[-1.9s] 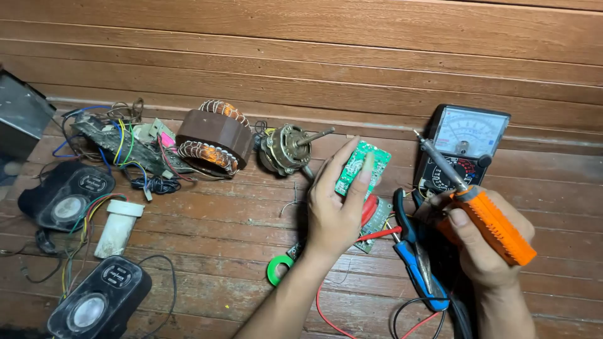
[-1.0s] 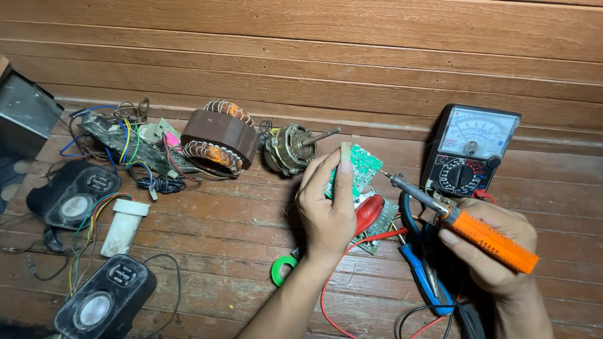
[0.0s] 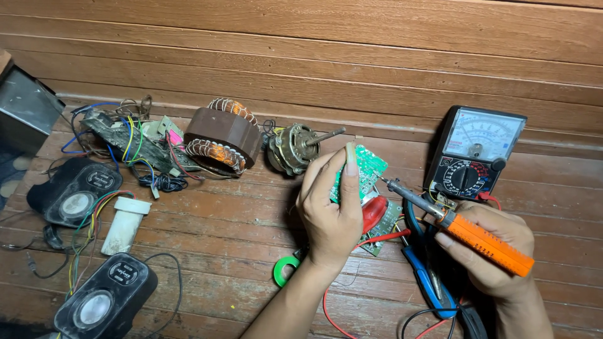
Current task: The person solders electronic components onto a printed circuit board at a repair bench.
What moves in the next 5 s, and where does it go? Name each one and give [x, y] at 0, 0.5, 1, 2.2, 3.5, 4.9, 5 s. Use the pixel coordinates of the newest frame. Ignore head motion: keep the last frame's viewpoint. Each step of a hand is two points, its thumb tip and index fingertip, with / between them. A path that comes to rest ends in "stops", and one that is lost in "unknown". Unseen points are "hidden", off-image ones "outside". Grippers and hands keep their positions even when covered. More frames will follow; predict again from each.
small green circuit board: [363, 173] [362, 172] [359, 171] [358, 173] [354, 171] [378, 171] [378, 171]
orange soldering gun: [471, 234] [482, 230] [475, 229] [474, 231] [456, 230] [465, 217] [463, 219]
left hand: [348, 164]/[353, 149] [348, 166]/[349, 147] [346, 163]/[347, 146] [329, 167]/[344, 146] [325, 162]/[345, 145] [397, 192]/[362, 139] [389, 191]/[361, 140]
right hand: [439, 235]/[452, 242] [450, 229]/[455, 231] [443, 229]/[441, 224] [443, 230]/[450, 235] [427, 231]/[432, 229] [438, 219]/[440, 225] [434, 220]/[439, 230]

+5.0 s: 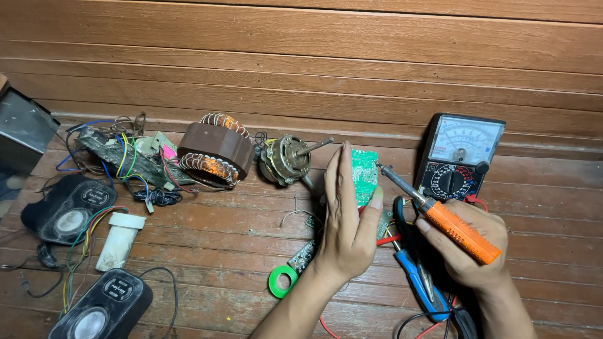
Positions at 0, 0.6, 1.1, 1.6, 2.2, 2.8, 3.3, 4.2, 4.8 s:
small green circuit board: [364, 177] [358, 175] [360, 176] [359, 176] [359, 176] [384, 202] [395, 310] [378, 323] [345, 325]
orange soldering gun: [448, 220] [453, 219] [450, 220] [451, 220] [453, 222] [464, 206] [430, 304] [416, 325] [374, 320]
left hand: [374, 196]/[346, 148] [372, 192]/[339, 147] [367, 189]/[341, 148] [366, 190]/[340, 148] [366, 189]/[339, 146] [384, 207]/[360, 160] outside/[363, 251] [350, 299]/[345, 292] [333, 323]/[330, 313]
right hand: [421, 223]/[426, 232] [426, 220]/[431, 227] [423, 221]/[431, 231] [424, 222]/[430, 232] [425, 222]/[428, 228] [410, 226]/[444, 189] [386, 333]/[420, 289] outside/[417, 323] outside/[386, 317]

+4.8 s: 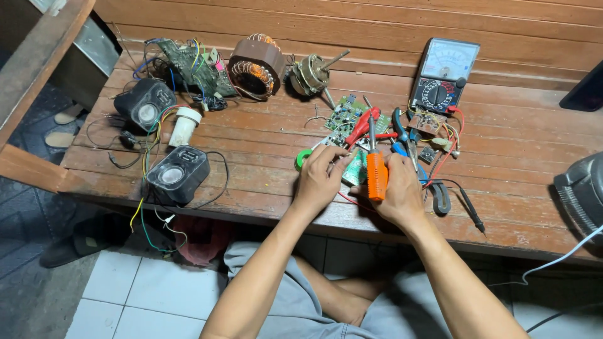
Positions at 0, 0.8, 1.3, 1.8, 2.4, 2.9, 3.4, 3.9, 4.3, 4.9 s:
small green circuit board: [356, 168] [365, 161] [365, 163] [367, 162] [368, 166] [367, 166] [368, 166] [367, 168] [367, 172] [367, 175]
orange soldering gun: [376, 170] [423, 192] [409, 208] [407, 215] [406, 218] [402, 218] [397, 220] [390, 217] stops
left hand: [349, 157]/[347, 154] [374, 169]/[369, 168] [360, 170]/[357, 171] [362, 171]/[358, 172] [362, 174]/[359, 174] [364, 175]/[360, 174] [364, 174]/[360, 174] [364, 173]/[359, 173] stops
right hand: [354, 191]/[384, 168] [398, 185]/[411, 186] [390, 203]/[403, 206] [404, 218]/[414, 219] [404, 218]/[416, 226] [402, 215]/[409, 225] [396, 219]/[405, 224] [392, 220]/[401, 222] stops

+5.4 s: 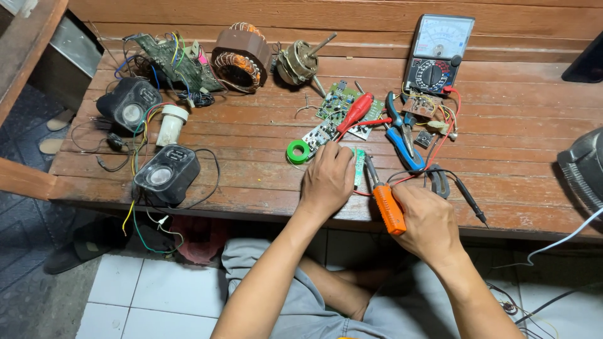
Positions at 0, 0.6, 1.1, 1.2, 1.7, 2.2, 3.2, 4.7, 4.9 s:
small green circuit board: [359, 165] [358, 165] [359, 166] [359, 167] [359, 166] [359, 166] [359, 165] [351, 152] [356, 154]
orange soldering gun: [387, 202] [390, 202] [389, 202] [389, 202] [389, 202] [389, 201] [390, 200] [424, 193] [433, 182]
left hand: [352, 160]/[346, 162] [352, 160]/[346, 162] [353, 160]/[347, 163] [354, 160]/[347, 163] [354, 159]/[348, 163] [353, 159]/[348, 165] [352, 159]/[347, 165] [357, 166]/[336, 164] [362, 169]/[338, 166]
right hand: [387, 206]/[397, 206] [387, 208]/[397, 203] [387, 207]/[396, 205] [387, 206]/[397, 205] [389, 203]/[397, 205] [386, 206]/[399, 205] [387, 205]/[399, 205] [408, 190]/[420, 198] [406, 175]/[413, 180]

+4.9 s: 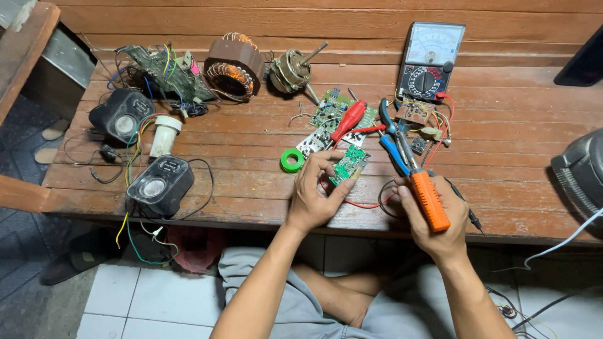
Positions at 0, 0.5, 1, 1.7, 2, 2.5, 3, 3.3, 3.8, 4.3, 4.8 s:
small green circuit board: [349, 165] [352, 168] [353, 169] [356, 171] [356, 171] [362, 176] [365, 180] [366, 179] [358, 180] [368, 162] [354, 140]
orange soldering gun: [426, 192] [410, 179] [406, 177] [409, 179] [406, 177] [409, 179] [420, 179] [419, 181] [412, 183] [421, 176] [412, 161]
left hand: [355, 179]/[331, 176] [353, 185]/[332, 181] [357, 186]/[339, 179] [355, 184]/[344, 181] [355, 183]/[344, 180] [362, 191]/[352, 185] [366, 201]/[355, 177] [363, 200]/[352, 177] [359, 201]/[346, 172] [351, 196]/[331, 155] [348, 150]/[341, 118]
right hand: [399, 185]/[405, 190] [372, 176]/[386, 176] [373, 175]/[388, 174] [375, 179]/[390, 177] [368, 181]/[387, 175] [369, 181]/[390, 176] [374, 182]/[393, 181] [378, 182]/[399, 180] [371, 184]/[393, 179] [381, 167]/[399, 169] [372, 152]/[387, 153]

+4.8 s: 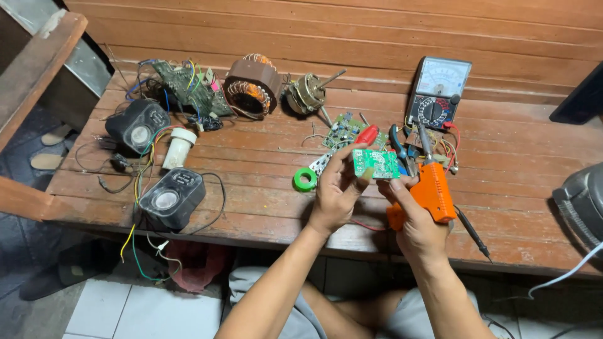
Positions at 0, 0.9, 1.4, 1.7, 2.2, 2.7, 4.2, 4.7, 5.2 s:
small green circuit board: [376, 164] [365, 107] [365, 107] [367, 102] [370, 103] stops
orange soldering gun: [432, 187] [444, 123] [450, 121] [453, 125] [451, 120] [452, 114] [445, 118] [445, 119] [450, 118]
left hand: [373, 174]/[366, 142] [352, 84]/[377, 85] [352, 84]/[377, 85] [348, 83]/[370, 79] [352, 87]/[369, 80] [361, 89]/[376, 84] stops
right hand: [392, 177]/[406, 179] [426, 127]/[417, 125] [431, 130]/[432, 118] [441, 135]/[442, 115] [431, 131]/[447, 118] [434, 122]/[476, 108] [428, 125]/[465, 109] stops

